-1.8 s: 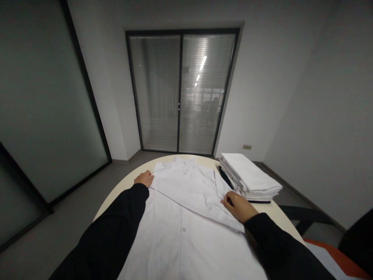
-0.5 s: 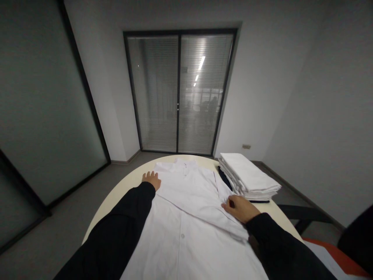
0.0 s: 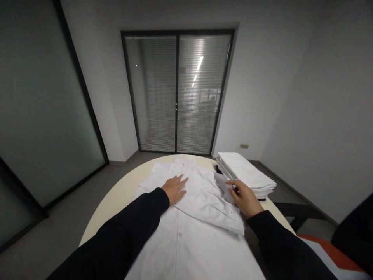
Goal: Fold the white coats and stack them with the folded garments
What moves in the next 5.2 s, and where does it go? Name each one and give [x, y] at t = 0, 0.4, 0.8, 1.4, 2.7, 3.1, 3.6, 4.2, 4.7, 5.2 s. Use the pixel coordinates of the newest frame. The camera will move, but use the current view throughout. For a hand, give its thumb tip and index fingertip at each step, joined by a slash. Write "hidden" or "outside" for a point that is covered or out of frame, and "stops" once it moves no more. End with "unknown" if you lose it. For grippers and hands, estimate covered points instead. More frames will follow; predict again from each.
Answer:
white coat: [181, 221] [181, 225] [180, 227] [181, 227] [180, 225] [182, 224] [182, 224] [185, 226] stops
left hand: [184, 192]/[187, 180] [199, 231]/[209, 223] unknown
right hand: [230, 188]/[226, 183] [241, 177]/[237, 170] [239, 169]/[240, 160] [218, 188]/[217, 169] [217, 184]/[204, 186] [202, 203]/[197, 206] [209, 194]/[203, 197] [209, 203]/[208, 201] [210, 199]/[211, 199] [212, 203]/[214, 208]

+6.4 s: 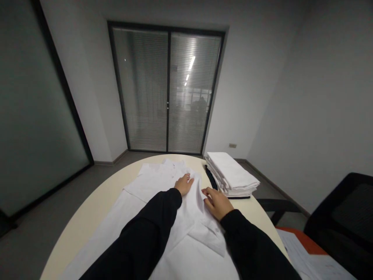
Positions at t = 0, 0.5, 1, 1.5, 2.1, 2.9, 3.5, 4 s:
left hand: [193, 179]/[191, 175] [198, 177]/[192, 177] [189, 168]/[188, 162] [192, 169]/[194, 169] [195, 168]/[194, 166] [194, 170]/[197, 169] [193, 183]/[193, 174] [167, 182]/[165, 174]
right hand: [207, 200]/[204, 197] [201, 210]/[196, 208] [216, 194]/[214, 191] [217, 196]/[214, 192] [217, 197]/[215, 195] [217, 198]/[215, 197] [219, 193]/[217, 194] [216, 194]/[215, 197]

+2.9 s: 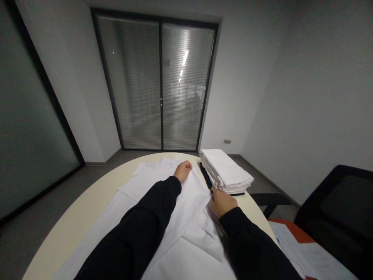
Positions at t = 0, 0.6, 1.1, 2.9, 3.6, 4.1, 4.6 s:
white coat: [162, 224] [161, 226] [161, 230] [156, 219] [156, 220] [158, 221] [159, 220]
left hand: [190, 168]/[192, 168] [188, 182]/[189, 173] [162, 182]/[159, 173] [191, 242]/[192, 214] [157, 196]/[155, 195] [150, 211]/[143, 215] [153, 213]/[148, 214]
right hand: [213, 197]/[212, 196] [216, 191]/[213, 193] [213, 193]/[211, 195] [198, 172]/[198, 172] [195, 173]/[197, 164] [191, 174]/[190, 173] [194, 173]/[193, 172]

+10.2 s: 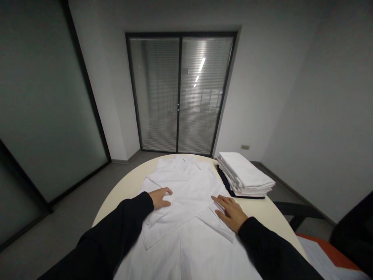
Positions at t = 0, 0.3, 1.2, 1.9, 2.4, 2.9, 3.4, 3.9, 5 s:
left hand: [169, 205]/[172, 194] [174, 204]/[179, 197] [176, 197]/[180, 187] [166, 213]/[171, 191] [178, 195]/[179, 195] [178, 187]/[182, 182] [178, 192]/[183, 188] [185, 229]/[193, 211] [187, 225]/[193, 209]
right hand: [218, 211]/[213, 198] [217, 211]/[213, 197] [214, 218]/[213, 199] [215, 223]/[214, 198] [208, 223]/[206, 221] [208, 221]/[206, 222] [206, 226]/[205, 226] [221, 211]/[218, 206] [212, 209]/[215, 196]

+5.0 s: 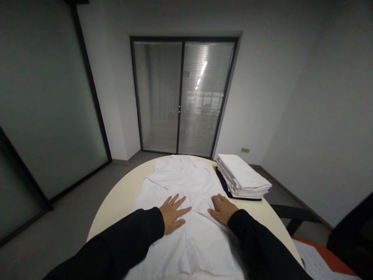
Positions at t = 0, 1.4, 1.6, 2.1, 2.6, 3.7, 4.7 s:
white coat: [183, 212] [184, 213] [183, 213] [181, 213] [182, 213] [179, 213] [174, 215]
left hand: [184, 223]/[191, 209] [173, 214]/[177, 202] [188, 214]/[190, 198] [200, 235]/[207, 222] [202, 244]/[210, 225] [201, 233]/[201, 208] [196, 218]/[197, 205]
right hand: [209, 209]/[212, 197] [207, 205]/[205, 199] [225, 199]/[228, 202] [226, 200]/[228, 205] [215, 204]/[216, 194] [203, 213]/[200, 197] [197, 256]/[192, 249]

